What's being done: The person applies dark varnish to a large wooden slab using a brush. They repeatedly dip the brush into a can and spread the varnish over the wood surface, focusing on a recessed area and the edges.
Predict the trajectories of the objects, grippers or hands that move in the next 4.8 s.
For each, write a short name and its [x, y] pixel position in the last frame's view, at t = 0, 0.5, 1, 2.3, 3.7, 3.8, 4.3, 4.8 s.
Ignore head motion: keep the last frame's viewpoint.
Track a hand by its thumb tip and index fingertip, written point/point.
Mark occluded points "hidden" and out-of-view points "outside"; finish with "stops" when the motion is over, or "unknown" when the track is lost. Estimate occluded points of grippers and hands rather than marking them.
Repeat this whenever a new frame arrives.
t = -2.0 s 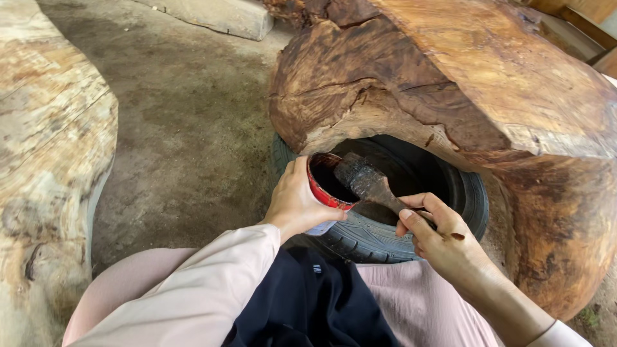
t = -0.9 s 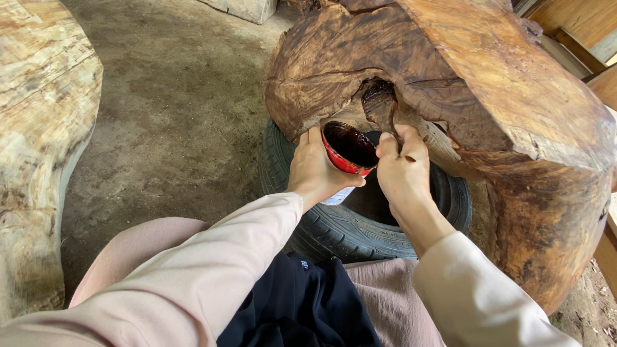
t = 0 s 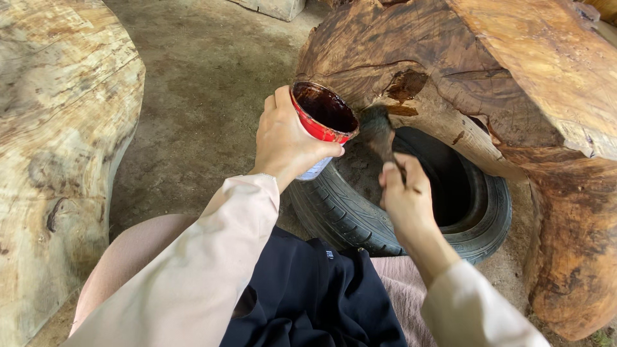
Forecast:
red-rimmed varnish can: [321, 123] [334, 153] [334, 151] [316, 131] [347, 144] [344, 142] [319, 124] [294, 113]
wooden-handled paintbrush: [383, 143] [415, 140] [431, 112] [436, 140] [437, 120] [410, 116] [397, 138] [377, 155]
left hand: [340, 151]/[297, 90] [346, 182]/[316, 120] [347, 179]/[315, 119] [331, 164]/[296, 100] [354, 182]/[325, 113] [353, 179]/[322, 108] [333, 161]/[299, 91] [311, 147]/[269, 78]
right hand: [392, 169]/[391, 163] [416, 166]/[422, 159] [426, 136]/[437, 128] [440, 163]/[443, 157] [435, 133]/[442, 130] [419, 140]/[427, 134] [400, 165]/[411, 158] [382, 174]/[387, 168]

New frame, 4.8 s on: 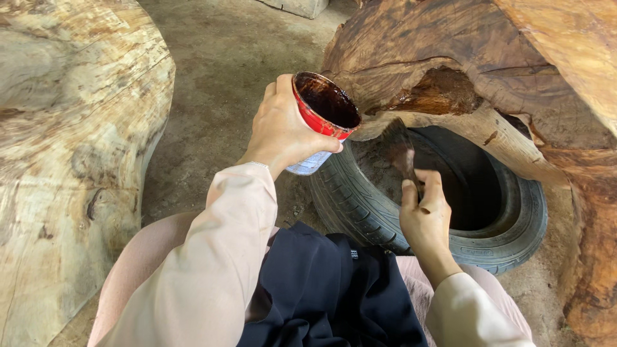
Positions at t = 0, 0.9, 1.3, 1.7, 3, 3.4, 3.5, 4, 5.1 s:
red-rimmed varnish can: [322, 116] [321, 124] [325, 131] [330, 137] [357, 179] [358, 178] [355, 178] [352, 174] [356, 171]
wooden-handled paintbrush: [404, 159] [362, 151] [374, 151] [389, 146] [379, 152] [384, 159] [410, 152] [437, 146] [387, 146]
left hand: [338, 150]/[298, 81] [336, 156]/[299, 90] [338, 164]/[303, 96] [340, 171]/[309, 98] [360, 220]/[333, 138] [361, 221]/[336, 139] [359, 220]/[333, 139] [357, 216]/[332, 135] [358, 215]/[333, 129]
right hand: [408, 178]/[414, 173] [372, 173]/[380, 159] [385, 178]/[392, 168] [399, 158]/[394, 160] [385, 161]/[384, 165] [402, 160]/[398, 166] [413, 160]/[409, 162] [441, 156]/[442, 161] [409, 157]/[407, 162]

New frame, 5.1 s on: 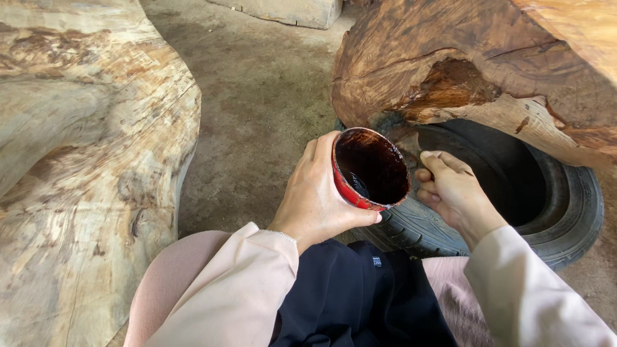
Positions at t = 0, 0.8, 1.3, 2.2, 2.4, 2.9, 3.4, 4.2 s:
red-rimmed varnish can: [369, 173] [364, 165] [367, 165] [347, 147] [347, 148] [345, 149] [350, 154] [378, 172]
wooden-handled paintbrush: [407, 144] [457, 126] [432, 131] [404, 142] [402, 143] [386, 153] [420, 153] [476, 145]
left hand: [376, 216]/[343, 133] [376, 210]/[341, 130] [377, 210]/[342, 128] [362, 191]/[319, 110] [364, 190]/[323, 113] [359, 193]/[317, 113] [363, 198]/[323, 117] [386, 215]/[352, 133]
right hand: [432, 153]/[430, 159] [472, 145]/[473, 145] [445, 157]/[451, 153] [404, 167]/[417, 158] [401, 168]/[415, 158] [385, 176]/[392, 160] [423, 167]/[433, 161] [473, 149]/[478, 151]

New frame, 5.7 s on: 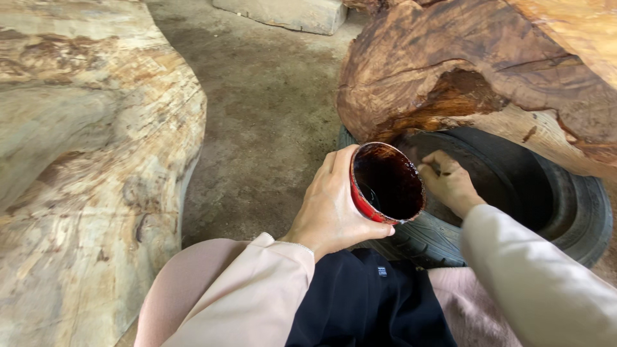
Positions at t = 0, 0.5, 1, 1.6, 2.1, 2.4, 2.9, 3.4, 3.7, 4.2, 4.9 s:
red-rimmed varnish can: [384, 186] [390, 194] [388, 193] [386, 187] [386, 189] [391, 187] [394, 176] [404, 167] [405, 163] [405, 165] [409, 174]
wooden-handled paintbrush: [416, 155] [440, 148] [446, 145] [427, 155] [452, 143] [466, 142] [511, 147] [603, 157] [499, 121] [558, 144] [521, 140]
left hand: [390, 230]/[361, 146] [395, 239]/[368, 152] [392, 237]/[366, 153] [391, 231]/[363, 148] [392, 234]/[367, 147] [396, 230]/[368, 145] [399, 220]/[373, 136] [407, 212]/[380, 132] [409, 210]/[381, 126] [408, 212]/[383, 128] [410, 222]/[387, 137]
right hand: [422, 164]/[426, 160] [447, 155]/[447, 161] [449, 147]/[446, 151] [439, 158]/[435, 159] [455, 153]/[454, 151] [465, 150]/[467, 153] [498, 149]/[503, 149] [561, 152]/[576, 153] [507, 143]/[516, 138] [555, 147]/[577, 144] [520, 152]/[533, 150]

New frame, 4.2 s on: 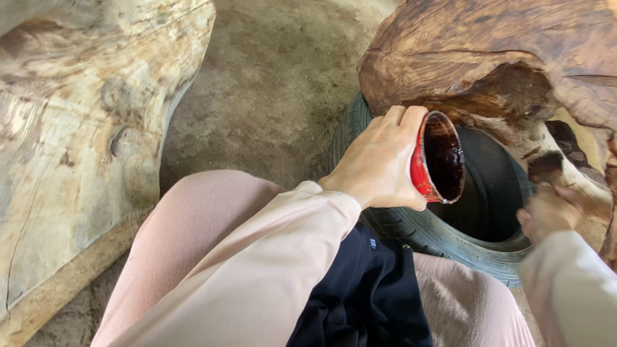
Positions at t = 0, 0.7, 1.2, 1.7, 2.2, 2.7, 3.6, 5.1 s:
red-rimmed varnish can: [435, 159] [433, 169] [430, 169] [418, 176] [434, 165] [451, 145] [444, 139] [435, 146]
wooden-handled paintbrush: [546, 175] [517, 163] [525, 167] [457, 185] [471, 181] [508, 172] [480, 151] [463, 134]
left hand: [422, 205]/[425, 115] [419, 215]/[422, 126] [417, 214]/[419, 125] [404, 218]/[416, 134] [429, 209]/[419, 127] [455, 187]/[423, 108] [448, 185]/[417, 103] [434, 189]/[412, 103]
right hand: [543, 177]/[562, 180] [513, 173]/[524, 175] [528, 182]/[532, 183] [487, 198]/[486, 196] [511, 199]/[506, 208] [547, 207]/[516, 203] [476, 169]/[483, 168] [470, 149]/[468, 162]

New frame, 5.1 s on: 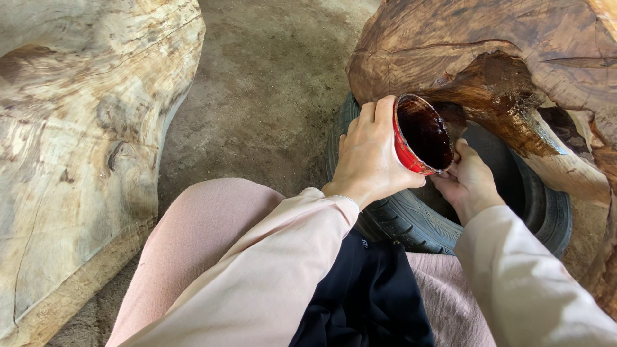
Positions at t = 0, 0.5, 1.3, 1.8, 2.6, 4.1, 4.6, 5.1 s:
red-rimmed varnish can: [419, 138] [421, 138] [420, 138] [410, 145] [414, 150] [422, 147] stops
wooden-handled paintbrush: [456, 125] [486, 137] [488, 154] [443, 135] hidden [518, 109] [518, 124] [519, 111]
left hand: [422, 182]/[394, 97] [422, 183]/[394, 101] [423, 184]/[393, 98] [411, 189]/[387, 104] [413, 196]/[389, 109] [420, 191]/[399, 108] stops
right hand: [464, 140]/[463, 153] [488, 147]/[482, 152] [487, 156]/[485, 152] [448, 143]/[447, 146] [440, 143]/[427, 138] [522, 142]/[528, 142] [531, 149]/[532, 153] [537, 142]/[535, 142]

